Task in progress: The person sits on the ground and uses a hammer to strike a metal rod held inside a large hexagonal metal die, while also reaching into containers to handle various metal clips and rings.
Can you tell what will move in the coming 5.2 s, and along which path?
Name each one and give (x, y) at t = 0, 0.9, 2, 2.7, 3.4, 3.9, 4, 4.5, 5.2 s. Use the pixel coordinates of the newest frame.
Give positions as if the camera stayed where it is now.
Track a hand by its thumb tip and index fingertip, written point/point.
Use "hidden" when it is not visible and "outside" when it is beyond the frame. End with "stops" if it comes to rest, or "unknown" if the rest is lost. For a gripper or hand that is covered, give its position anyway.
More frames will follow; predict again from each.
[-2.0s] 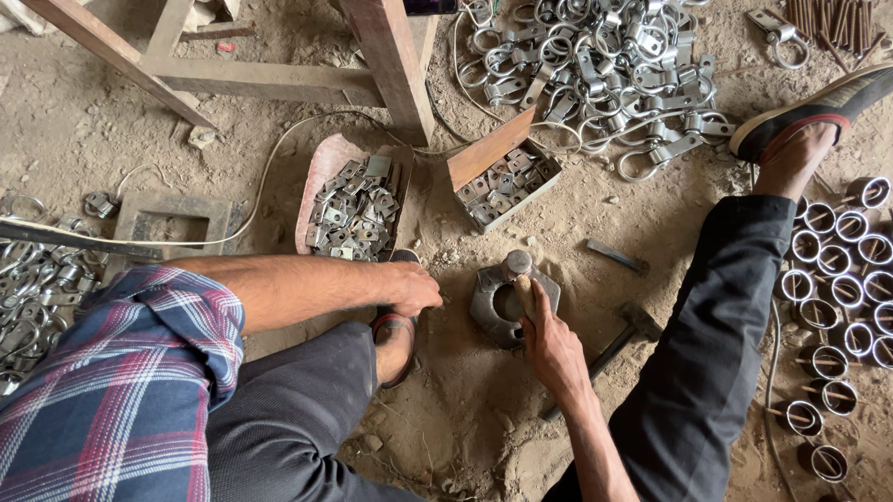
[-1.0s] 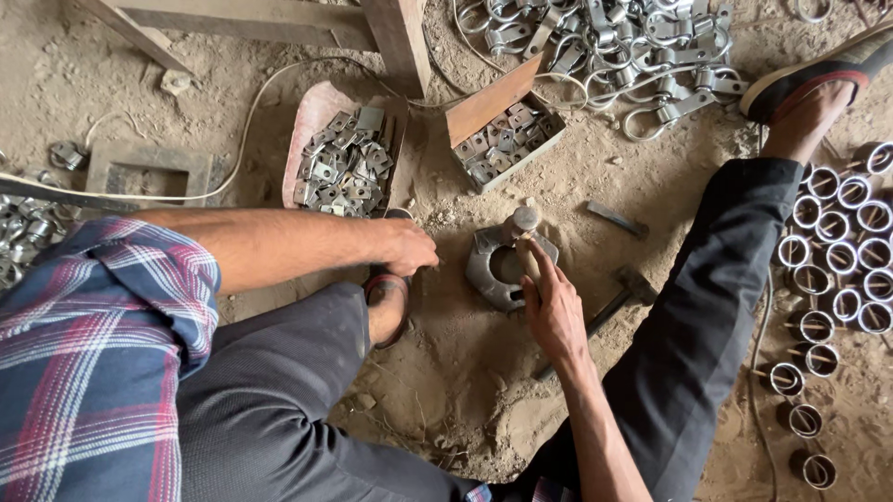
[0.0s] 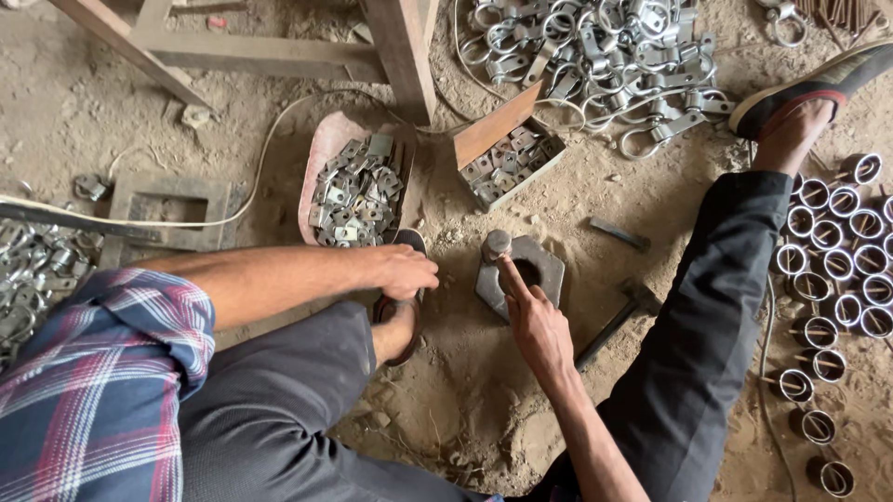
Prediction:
wooden-handled hammer: (507, 266) (522, 261) (533, 264) (532, 266) (533, 269) (520, 271) (516, 278) stops
left hand: (407, 289)/(424, 288) (473, 251)/(477, 207) outside (452, 214)/(468, 201) (480, 178)/(488, 159) (348, 400)/(411, 284) (393, 413)/(424, 346) (201, 415)/(241, 279) (223, 435)/(283, 349)
right hand: (509, 297)/(509, 253) (521, 299)/(525, 257) (532, 300)/(538, 253) (533, 307)/(539, 256) (529, 307)/(538, 260) (517, 311)/(528, 265) (514, 318)/(521, 271) (516, 313)/(520, 274) (501, 310)/(517, 269)

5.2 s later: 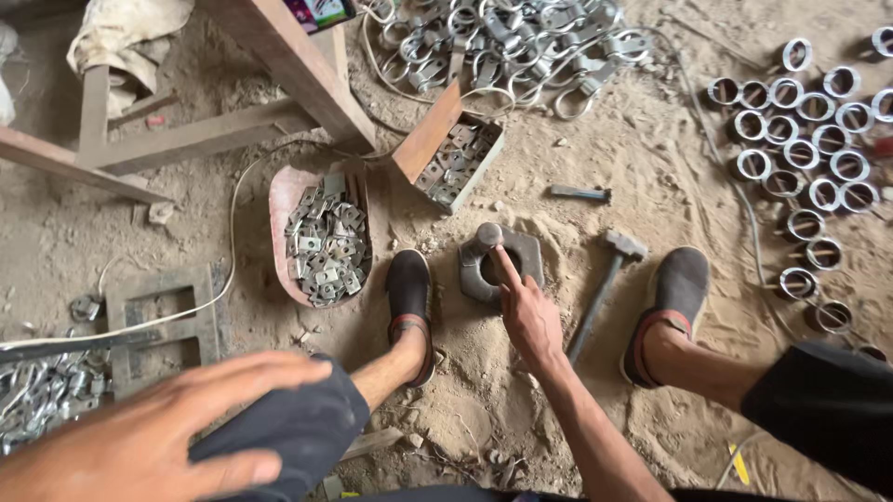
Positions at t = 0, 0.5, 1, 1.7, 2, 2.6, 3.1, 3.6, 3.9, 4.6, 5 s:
wooden-handled hammer: (498, 254) (510, 233) (465, 248) (483, 251) (494, 263) (502, 267) (504, 261) stops
left hand: (270, 467)/(304, 380) (325, 433)/(358, 355) (340, 397)/(368, 328) (362, 315)/(387, 267) (357, 152)/(364, 104) (388, 227)/(403, 204) (452, 308)/(465, 260) (463, 270)/(460, 253) (462, 269)/(457, 242) stops
right hand: (502, 289)/(502, 246) (506, 263)/(512, 223) (475, 287)/(463, 242) (489, 287)/(488, 248) (504, 300)/(498, 259) (517, 304)/(511, 259) (509, 295)/(517, 254) (503, 295)/(517, 254) (505, 296)/(516, 257) (512, 299)/(520, 256) (503, 296)/(516, 253)

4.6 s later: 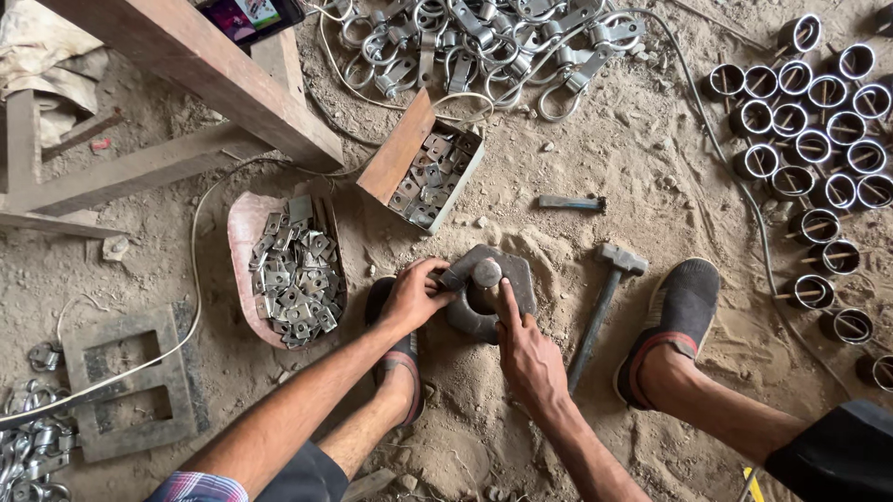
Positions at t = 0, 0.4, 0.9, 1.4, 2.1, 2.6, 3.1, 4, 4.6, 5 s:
wooden-handled hammer: (501, 289) (501, 289) (510, 276) (506, 302) (507, 309) (504, 306) (503, 303) (514, 315) (507, 328) (507, 328)
left hand: (453, 298)/(447, 265) (452, 299)/(449, 267) (341, 129)/(351, 119) (297, 51)/(233, 26) (291, 50)/(235, 20) (288, 56)/(236, 15) (293, 56)/(229, 21) (710, 439)/(765, 401) outside outside
right hand: (509, 328)/(515, 281) (499, 328)/(510, 280) (505, 316)/(522, 268) (517, 335)/(520, 289) (515, 338)/(519, 297) (515, 337)/(518, 293) (515, 334)/(518, 291) (536, 330)/(532, 294) (537, 276)/(538, 262) (587, 260)/(605, 281)

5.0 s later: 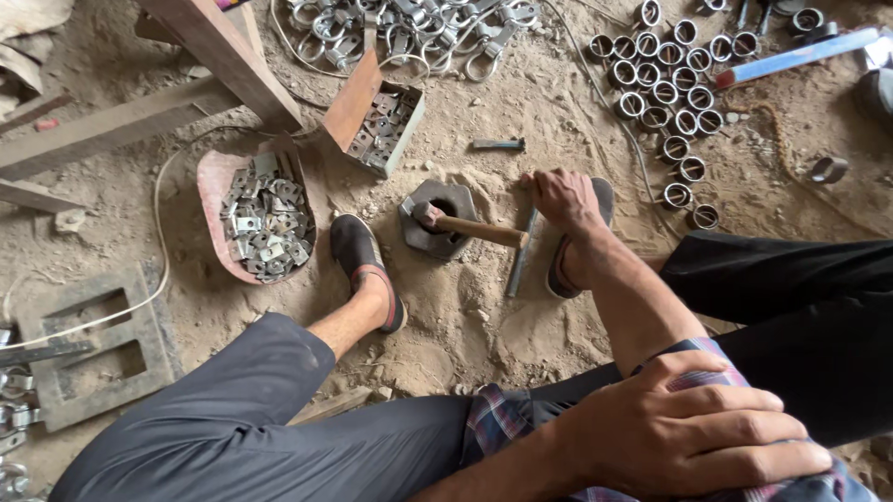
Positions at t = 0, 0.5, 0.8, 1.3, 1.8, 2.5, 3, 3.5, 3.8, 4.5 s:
wooden-handled hammer: (470, 229) (470, 229) (470, 229) (470, 229) (470, 229) (470, 229) (464, 209) (466, 252) (462, 236) (485, 199)
small metal clip with a hole: (409, 206) (409, 206) (409, 206) (409, 206) (409, 206) (409, 206) (409, 206) (423, 236) (419, 228) (421, 246)
left hand: (777, 489)/(817, 457) (721, 499)/(776, 432) (579, 274)/(564, 217) (443, 225)/(436, 178) (468, 227)/(469, 214) (428, 176)/(423, 149) (443, 230)/(412, 204) (427, 237)/(428, 225) (414, 230)/(404, 220) (416, 248)/(410, 247)
right hand: (526, 174)/(541, 193) (522, 140)/(527, 151) (482, 231)/(459, 167) outside (497, 378)/(478, 325) (514, 218)/(499, 197) (484, 227)/(470, 202) (486, 269)/(481, 247) (498, 248)/(467, 228) (504, 226)/(498, 197)

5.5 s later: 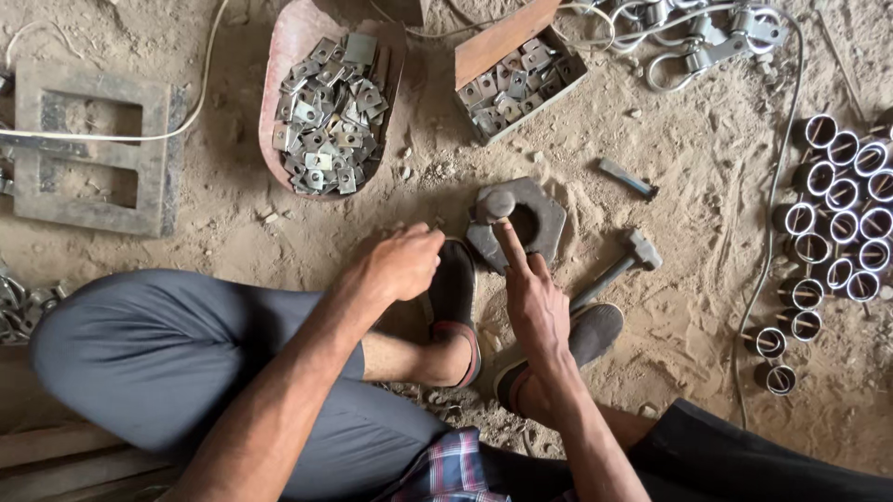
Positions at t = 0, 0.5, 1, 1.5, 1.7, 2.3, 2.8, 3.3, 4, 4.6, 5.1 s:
wooden-handled hammer: (505, 230) (533, 210) (503, 226) (543, 226) (557, 231) (546, 233) (558, 218) (551, 205) (504, 213) (512, 195) (512, 216)
small metal clip with a hole: (476, 211) (476, 209) (476, 209) (472, 224) (473, 230) (466, 219) (481, 206) stops
left hand: (432, 259)/(428, 244) (448, 272)/(440, 265) (444, 267)/(439, 258) (471, 231)/(463, 206) (473, 232)/(463, 223) (469, 221)/(463, 211) (456, 216)/(452, 185) (441, 272)/(424, 270) (452, 262)/(440, 232) (454, 257)/(442, 233) (459, 213)/(446, 191)
right hand: (513, 270)/(510, 221) (525, 250)/(537, 210) (511, 267)/(512, 215) (547, 273)/(560, 226) (554, 273)/(571, 229) (550, 279)/(567, 230) (555, 265)/(574, 218) (541, 245)/(557, 199) (509, 256)/(507, 208) (507, 231)/(508, 190) (513, 255)/(521, 204)

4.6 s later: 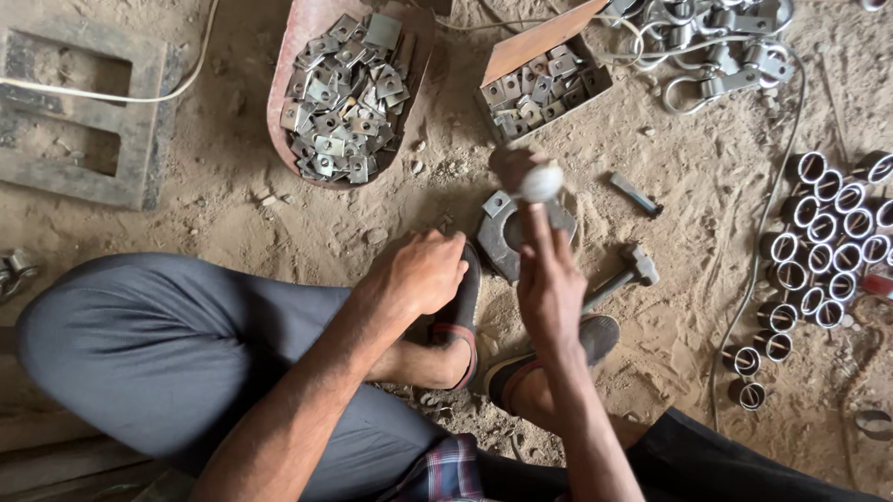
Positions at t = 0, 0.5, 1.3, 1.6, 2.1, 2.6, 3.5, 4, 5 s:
wooden-handled hammer: (537, 208) (536, 230) (536, 274) (543, 269) (541, 264) (542, 262) (550, 262) (557, 250) (547, 223)
small metal clip with a hole: (495, 204) (495, 204) (543, 102) hidden hidden hidden hidden hidden hidden
small metal clip with a hole: hidden hidden hidden hidden (343, 125) (431, 132) (500, 194) (495, 203) (495, 203)
left hand: (469, 265)/(456, 237) (473, 217)/(460, 192) (541, 110)/(525, 114) (448, 92)/(438, 110) (358, 137)/(341, 111) (428, 148)/(428, 146) (493, 198)/(493, 193) (478, 273)/(470, 256) (458, 245)/(449, 219)
right hand: (529, 244)/(537, 203) (533, 270)/(549, 219) (527, 320)/(546, 272) (533, 315)/(556, 266) (538, 309)/(556, 261) (537, 304)/(556, 259) (545, 298)/(561, 258) (560, 299)/(567, 253) (536, 267)/(554, 224)

